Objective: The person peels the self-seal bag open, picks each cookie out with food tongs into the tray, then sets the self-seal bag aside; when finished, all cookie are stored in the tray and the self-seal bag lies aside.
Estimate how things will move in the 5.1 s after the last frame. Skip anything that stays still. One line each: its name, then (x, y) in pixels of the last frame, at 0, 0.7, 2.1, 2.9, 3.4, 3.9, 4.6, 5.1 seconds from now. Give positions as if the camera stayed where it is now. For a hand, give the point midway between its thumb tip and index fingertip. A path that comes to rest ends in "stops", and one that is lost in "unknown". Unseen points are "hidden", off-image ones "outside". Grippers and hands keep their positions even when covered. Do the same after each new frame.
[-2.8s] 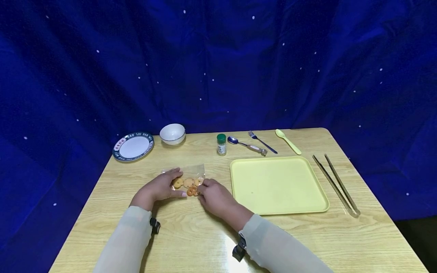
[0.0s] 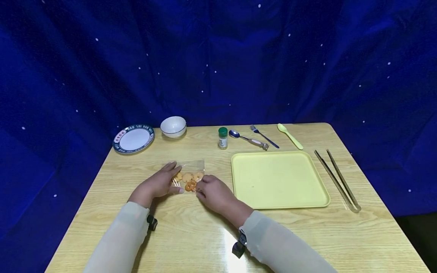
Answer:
right hand: (200, 189) (200, 190) (203, 189) (202, 187) (202, 187) (209, 180) (205, 180) (199, 184)

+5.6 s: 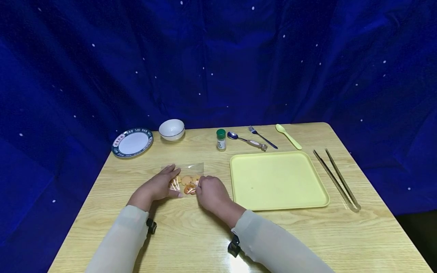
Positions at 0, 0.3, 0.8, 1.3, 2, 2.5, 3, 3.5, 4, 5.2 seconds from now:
right hand: (203, 186) (208, 182) (209, 180) (202, 182) (206, 180) (211, 177) (210, 179) (204, 177) (207, 175) (210, 172)

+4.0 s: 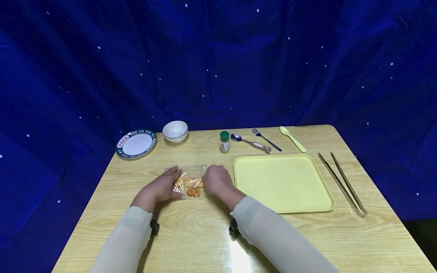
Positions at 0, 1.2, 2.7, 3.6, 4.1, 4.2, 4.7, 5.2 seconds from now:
right hand: (210, 177) (213, 173) (217, 171) (220, 171) (221, 169) (222, 170) (213, 174) (213, 176)

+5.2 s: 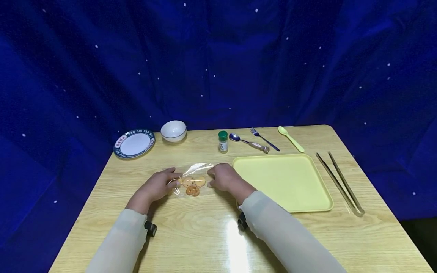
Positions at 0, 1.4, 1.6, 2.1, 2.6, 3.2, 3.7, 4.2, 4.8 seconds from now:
right hand: (211, 176) (211, 177) (211, 177) (211, 177) (211, 176) (211, 176) (212, 177) (254, 159) (342, 170)

